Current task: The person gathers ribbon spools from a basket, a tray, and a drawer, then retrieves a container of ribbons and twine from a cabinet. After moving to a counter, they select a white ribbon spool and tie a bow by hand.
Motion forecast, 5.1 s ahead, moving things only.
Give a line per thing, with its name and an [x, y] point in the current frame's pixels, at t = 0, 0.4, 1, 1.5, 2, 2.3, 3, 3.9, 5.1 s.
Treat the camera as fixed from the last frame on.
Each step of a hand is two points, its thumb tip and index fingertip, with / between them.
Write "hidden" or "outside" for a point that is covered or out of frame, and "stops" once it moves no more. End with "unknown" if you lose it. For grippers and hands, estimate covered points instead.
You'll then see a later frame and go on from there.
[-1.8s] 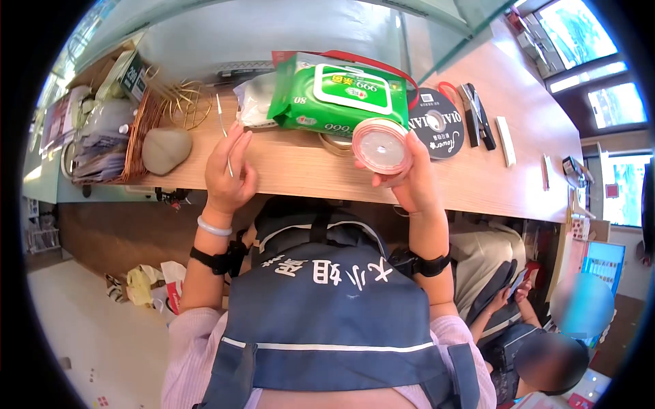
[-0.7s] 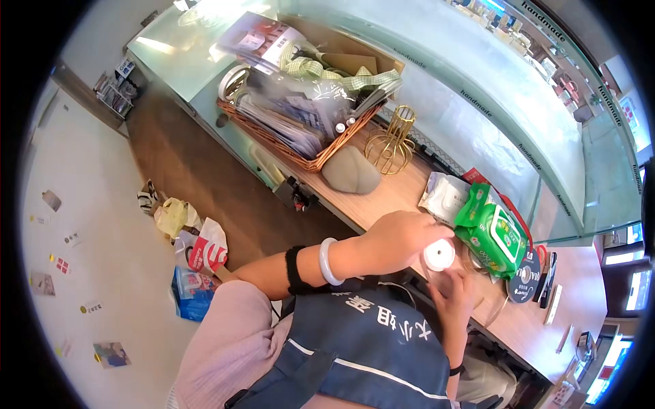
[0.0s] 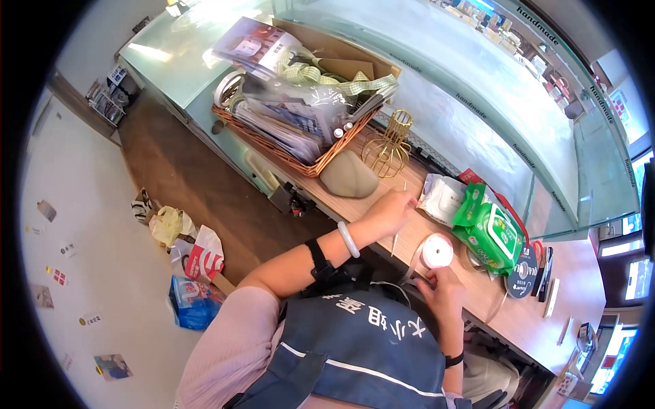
small pink ribbon spool: [436, 252] [439, 241] [436, 245] [487, 275] [502, 284] [432, 291] hidden hidden hidden
short thin ribbon strip: [398, 223] [397, 224] [401, 221] [399, 201] [335, 223] [282, 241] [140, 239] hidden hidden
left hand: [405, 203]/[413, 201] [403, 205]/[407, 199] [400, 214]/[398, 206] [388, 215]/[392, 202] [365, 242]/[371, 235] [272, 250]/[278, 246] [140, 237]/[141, 238] [144, 237]/[145, 243] [104, 141]/[104, 144]
right hand: [422, 278]/[431, 276] [427, 259]/[426, 243] [433, 260]/[441, 237] [459, 288]/[476, 276] [472, 306]/[488, 303] [351, 268]/[347, 265] [187, 220]/[190, 216] [169, 125]/[173, 125] [137, 85]/[139, 84]

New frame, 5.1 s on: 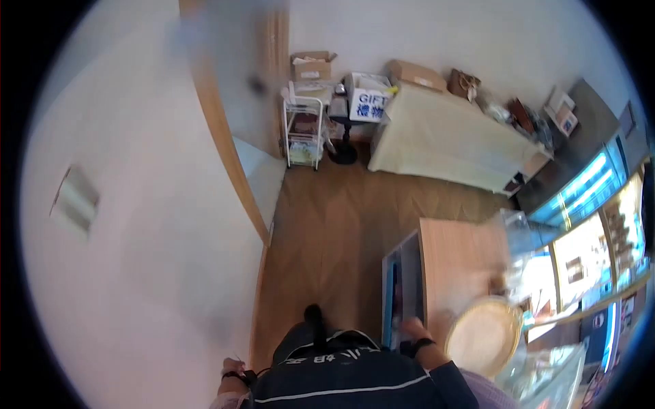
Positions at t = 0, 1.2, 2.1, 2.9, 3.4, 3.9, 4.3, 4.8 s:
short thin ribbon strip: hidden [225, 112] [129, 169] [80, 264] [79, 347] hidden hidden hidden
left hand: [244, 362]/[241, 363] [227, 114]/[226, 116] [128, 168]/[130, 170] [81, 262]/[83, 264] [94, 342]/[95, 343] unknown
right hand: [400, 324]/[404, 325] [290, 120]/[292, 122] [135, 141]/[134, 144] [95, 221]/[96, 221] [75, 326]/[77, 329] [85, 362]/[85, 360] unknown

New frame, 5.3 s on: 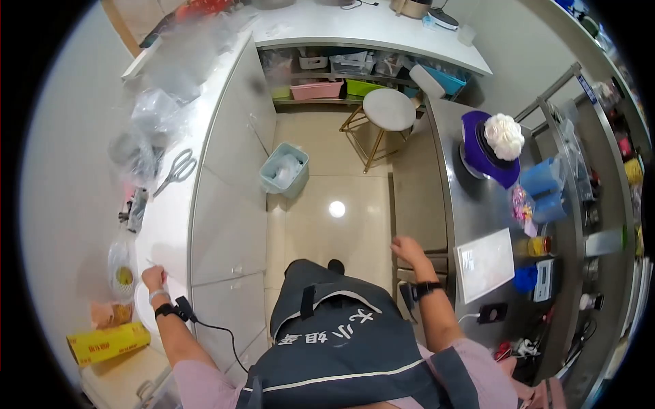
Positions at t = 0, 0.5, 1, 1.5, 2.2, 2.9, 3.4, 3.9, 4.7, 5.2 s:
left hand: [159, 264]/[162, 269] [182, 160]/[180, 157] [282, 74]/[284, 72] [329, 62]/[328, 64] [341, 54]/[339, 56] [341, 61]/[341, 63] [324, 96]/[321, 94] [340, 136]/[342, 138] [336, 133]/[336, 134] [335, 133]/[334, 131]
right hand: [390, 243]/[394, 239] [351, 141]/[354, 140] [354, 66]/[354, 67] [370, 53]/[369, 55] [382, 53]/[381, 58] [351, 53]/[355, 50] [337, 57]/[339, 51] [318, 54]/[317, 62] stops

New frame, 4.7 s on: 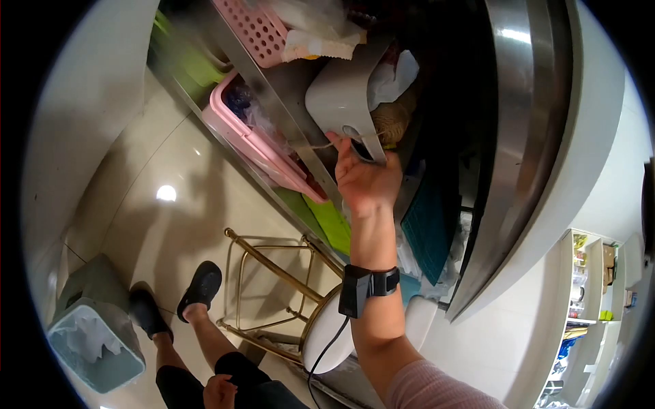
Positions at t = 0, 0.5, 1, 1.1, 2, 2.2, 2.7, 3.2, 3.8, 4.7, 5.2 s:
grey bin with twine roll: [360, 100] [359, 105] [319, 149] [315, 152] [319, 144] [323, 144] [319, 205] outside [584, 253] hidden hidden
pink perforated basket of supplies: [281, 29] [281, 29] [281, 29] [281, 29] [281, 29] [281, 29] [281, 29] [281, 29] [281, 29] outside outside
left hand: [228, 381]/[227, 377] [229, 384]/[227, 376] [226, 377]/[226, 371] [227, 377]/[227, 370] [227, 374]/[227, 367] [227, 373]/[227, 367] [216, 385]/[215, 380] outside outside [132, 360]/[126, 356] [134, 310]/[125, 283]
right hand: [383, 144]/[350, 126] [383, 149]/[350, 130] [338, 217]/[297, 191] [330, 224]/[291, 200] [329, 217]/[298, 193] [329, 216]/[297, 193] [303, 315]/[280, 301] outside [562, 303]/[548, 295] [365, 22]/[356, 28] [344, 6]/[341, 2]

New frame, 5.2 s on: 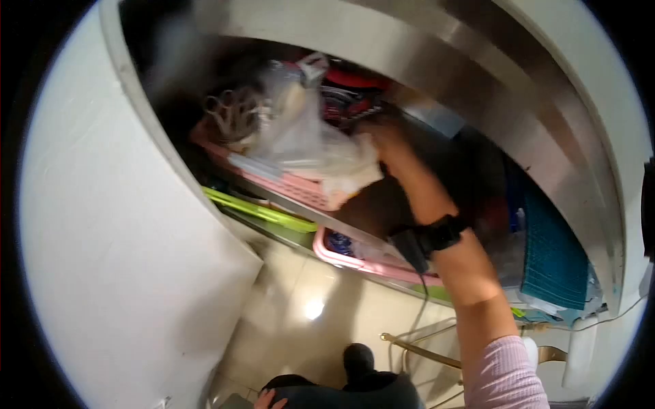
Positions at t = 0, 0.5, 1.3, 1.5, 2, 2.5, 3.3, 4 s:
clear organizer with brushes and yellow scraper: [430, 110] [430, 110] [423, 114] [417, 147] [394, 238] [391, 287] [305, 353] [288, 317]
left hand: outside/[283, 401] outside/[282, 400] outside/[274, 403] outside/[273, 400] [306, 365]/[294, 333] [321, 368]/[316, 321] outside/[271, 382] [258, 363]/[260, 345]
right hand: [356, 124]/[352, 120] [380, 92]/[389, 95] [424, 123]/[437, 117] [393, 163]/[407, 150] [355, 312]/[347, 298] [340, 399]/[321, 386] [465, 269]/[450, 271] [458, 75]/[457, 75]

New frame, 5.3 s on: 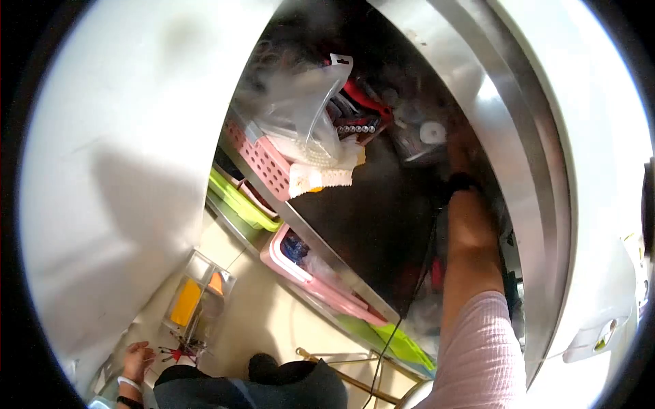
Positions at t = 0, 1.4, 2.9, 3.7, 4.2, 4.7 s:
grey bin with twine roll: [604, 322] [604, 322] [604, 322] [604, 322] [574, 280] [550, 318]
clear box of ribbon spools with orange latches: [425, 128] [429, 248] hidden hidden [623, 275] [580, 221]
left hand: [144, 345]/[146, 341] [357, 351]/[348, 305] unknown
right hand: [450, 118]/[460, 118] [423, 314]/[459, 276] unknown

